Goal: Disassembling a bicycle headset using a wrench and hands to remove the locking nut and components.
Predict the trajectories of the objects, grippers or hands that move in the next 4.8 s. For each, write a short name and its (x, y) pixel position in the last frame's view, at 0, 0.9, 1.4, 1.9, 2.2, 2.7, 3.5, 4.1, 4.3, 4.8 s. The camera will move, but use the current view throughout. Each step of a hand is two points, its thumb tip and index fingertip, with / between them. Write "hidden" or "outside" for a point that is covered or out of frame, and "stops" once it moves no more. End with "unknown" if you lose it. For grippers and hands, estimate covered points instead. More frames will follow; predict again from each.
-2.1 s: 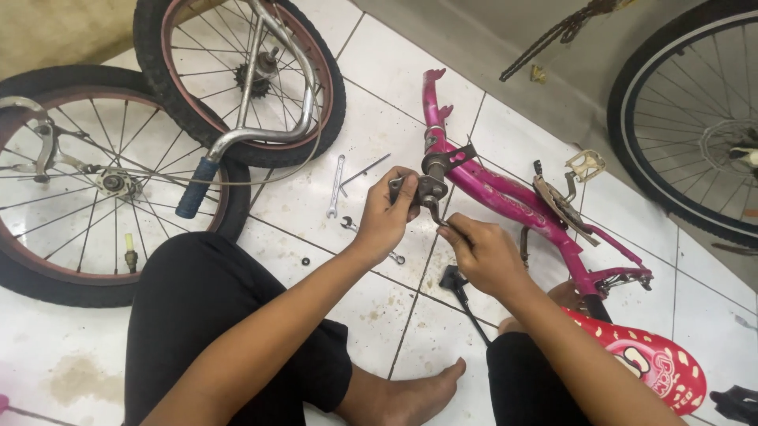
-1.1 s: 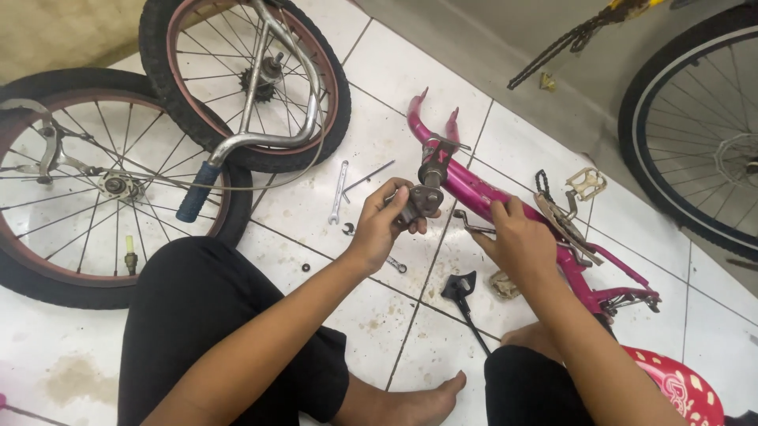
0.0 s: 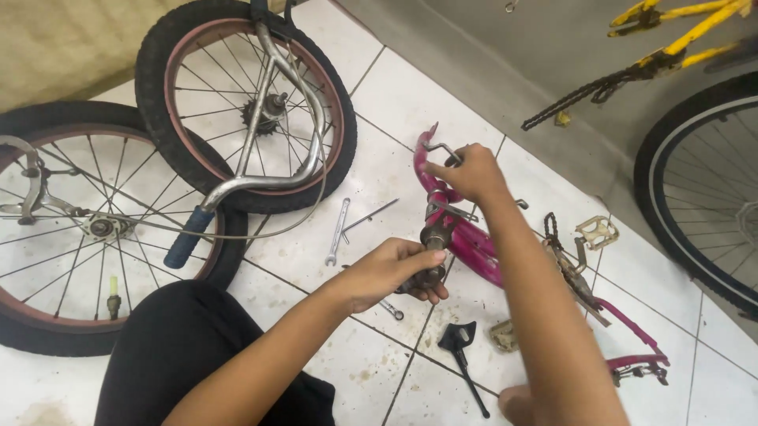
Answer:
pink bicycle frame with fork and stem: (486, 260) (522, 277) (494, 273) (515, 282) (516, 293) (479, 262) (494, 267) (495, 277) (489, 272) (491, 278)
long dark offset ring wrench: (468, 169) (459, 173) (461, 188) (570, 194) (562, 231) (460, 181) (480, 174) (473, 179) (462, 174) (473, 178)
left hand: (447, 252)/(444, 276) (454, 283)/(447, 295) (460, 293)/(445, 299) (445, 253)/(442, 291) (445, 260)/(445, 290) (454, 275)/(447, 292) (460, 304)/(448, 312) (460, 309)/(448, 314) stops
right hand: (422, 169)/(446, 172) (435, 170)/(433, 182) (432, 174)/(432, 189) (514, 195)/(537, 198) (537, 223)/(535, 236) (413, 194)/(432, 186) (446, 177)/(448, 192) stops

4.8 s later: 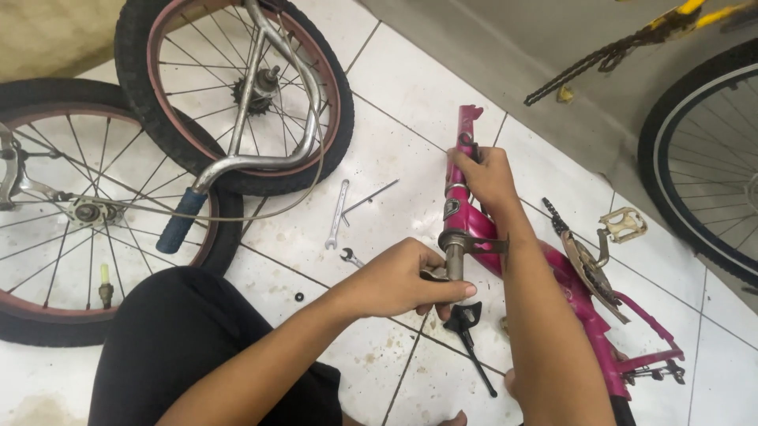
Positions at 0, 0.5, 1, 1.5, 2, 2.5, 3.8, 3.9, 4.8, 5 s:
pink bicycle frame with fork and stem: (497, 258) (503, 261) (526, 279) (498, 256) (516, 272) (520, 285) (535, 293) (535, 293) (504, 274) (501, 275)
long dark offset ring wrench: (476, 156) (488, 160) (647, 275) (519, 278) (533, 296) (546, 321) (521, 305) (527, 308) (535, 270) (532, 262)
left hand: (471, 291)/(457, 297) (477, 282)/(455, 303) (448, 261)/(451, 291) (444, 248)/(462, 278) (447, 285)/(459, 290) (436, 325)/(441, 290) (459, 348)/(466, 349) (465, 382)/(458, 362) (440, 293)/(448, 299) (440, 292)/(448, 298)
right hand: (444, 157)/(448, 172) (449, 159)/(462, 166) (572, 268)/(588, 246) (480, 283)/(500, 249) (503, 284)/(495, 275) (467, 312)/(481, 301) (509, 305)/(497, 301) (521, 303)/(509, 303) (512, 274)/(499, 271) (503, 267)/(492, 267)

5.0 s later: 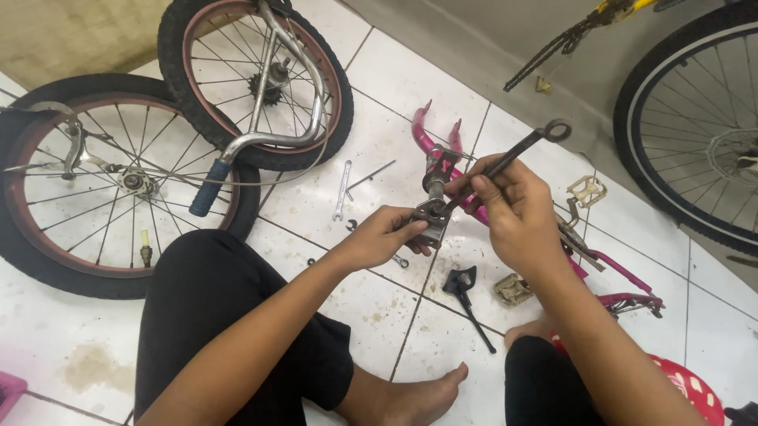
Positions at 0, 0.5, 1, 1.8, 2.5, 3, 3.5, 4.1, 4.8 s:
pink bicycle frame with fork and stem: (482, 211) (479, 210) (471, 203) (484, 211) (506, 210) (512, 219) (518, 221) (514, 216) (522, 217)
long dark offset ring wrench: (495, 169) (488, 173) (457, 159) (501, 165) (518, 240) (478, 306) (478, 306) (478, 306) (487, 272)
left hand: (430, 223)/(438, 233) (428, 223)/(432, 238) (431, 223)/(433, 239) (428, 225)/(433, 240) (429, 225)/(436, 233) (426, 222)/(436, 230) (428, 220)/(438, 234) (447, 231)/(440, 237) (424, 190)/(440, 232)
right hand: (473, 177)/(465, 178) (464, 179)/(456, 183) (446, 173)/(435, 178) (474, 176)/(466, 180) (505, 229)/(510, 234) (443, 314)/(449, 311) (463, 277)/(472, 225) (460, 312)/(456, 309) (455, 278)/(458, 280)

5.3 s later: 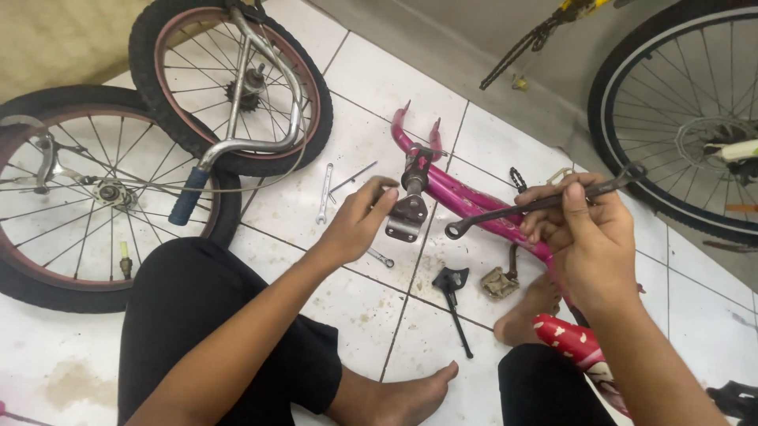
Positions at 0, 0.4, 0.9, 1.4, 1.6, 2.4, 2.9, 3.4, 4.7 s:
pink bicycle frame with fork and stem: (488, 213) (488, 213) (488, 213) (466, 207) (463, 205) (474, 204) (483, 207) (486, 211) (488, 212)
long dark offset ring wrench: (545, 202) (518, 206) (481, 193) (432, 174) (436, 158) (457, 140) (448, 137) (454, 160) (437, 249)
left hand: (395, 190)/(403, 191) (419, 217)/(436, 215) (413, 221)/(415, 207) (416, 215)/(410, 205) (414, 211)/(405, 210) (410, 208)/(392, 214) (410, 207)/(391, 214) (429, 222)/(418, 214) (423, 229)/(416, 233)
right hand: (571, 186)/(562, 195) (564, 207)/(542, 195) (501, 186)/(511, 177) (459, 173)/(472, 152) (451, 150)/(471, 94) (463, 138)/(564, 53) (445, 183)/(497, 144) (458, 184)/(516, 156) (450, 248)/(454, 294)

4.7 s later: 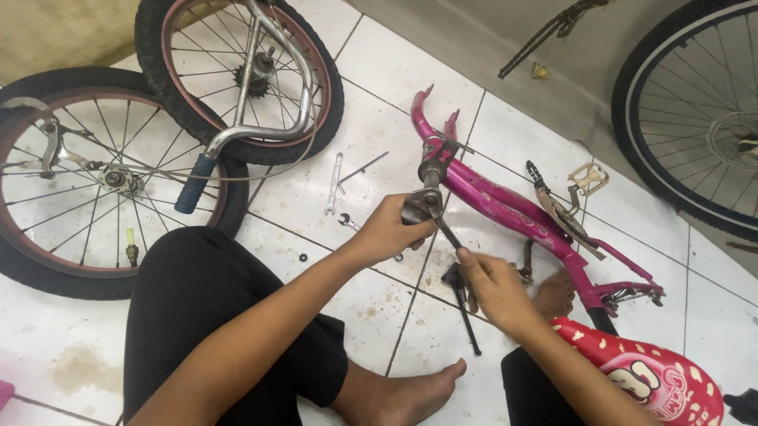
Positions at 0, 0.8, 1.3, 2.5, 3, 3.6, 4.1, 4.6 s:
pink bicycle frame with fork and stem: (507, 208) (505, 204) (517, 203) (492, 199) (492, 201) (470, 201) (491, 209) (491, 209)
long dark offset ring wrench: (462, 253) (516, 206) (476, 166) (515, 212) (507, 223) (481, 153) stops
left hand: (437, 224)/(430, 228) (448, 193)/(450, 189) (449, 196)/(450, 205) (443, 250)/(454, 188) (428, 192)/(450, 186) (421, 191)/(445, 193) stops
right hand: (464, 243)/(466, 291) (485, 223)/(504, 248) (446, 203)/(472, 188) (512, 216)/(502, 212) (500, 224)/(508, 218) (483, 163)/(482, 167) (495, 161)/(491, 157) (473, 183)/(476, 173)

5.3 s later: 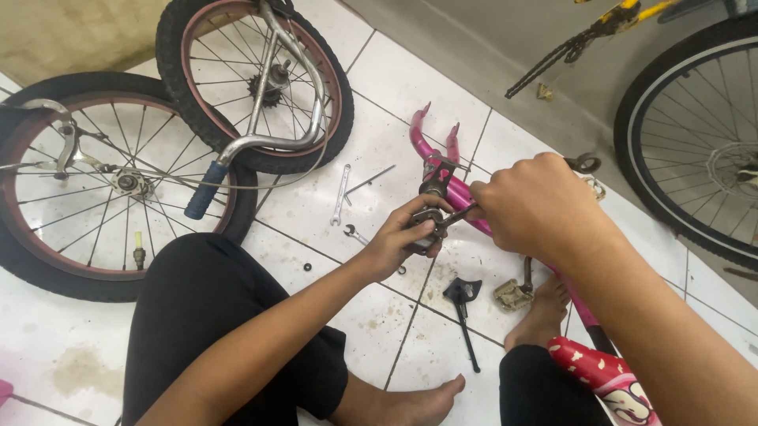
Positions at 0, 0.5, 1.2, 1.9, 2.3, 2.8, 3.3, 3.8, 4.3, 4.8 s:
pink bicycle frame with fork and stem: (483, 222) (488, 204) (480, 204) (460, 193) (466, 201) (476, 207) (493, 215) (504, 221) (503, 217) (532, 226)
long dark offset ring wrench: (509, 194) (505, 219) (521, 214) (495, 195) (511, 195) (519, 220) (508, 242) (499, 252) (535, 223) (481, 205)
left hand: (431, 220)/(448, 208) (417, 199)/(448, 213) (431, 196)/(456, 211) (432, 211)/(448, 218) (429, 207)/(450, 219) (432, 203)/(444, 217) (422, 199)/(443, 216) (426, 200)/(446, 213) (434, 199)/(426, 197) (452, 203)/(444, 240)
right hand: (480, 222)/(497, 207) (476, 223)/(494, 228) (473, 227)/(507, 222) (508, 211)/(502, 229) (481, 217)/(493, 207) (479, 233)/(496, 223) (471, 247)/(497, 244) (466, 246)/(488, 253) (491, 247)/(526, 261) (469, 236)/(482, 210)

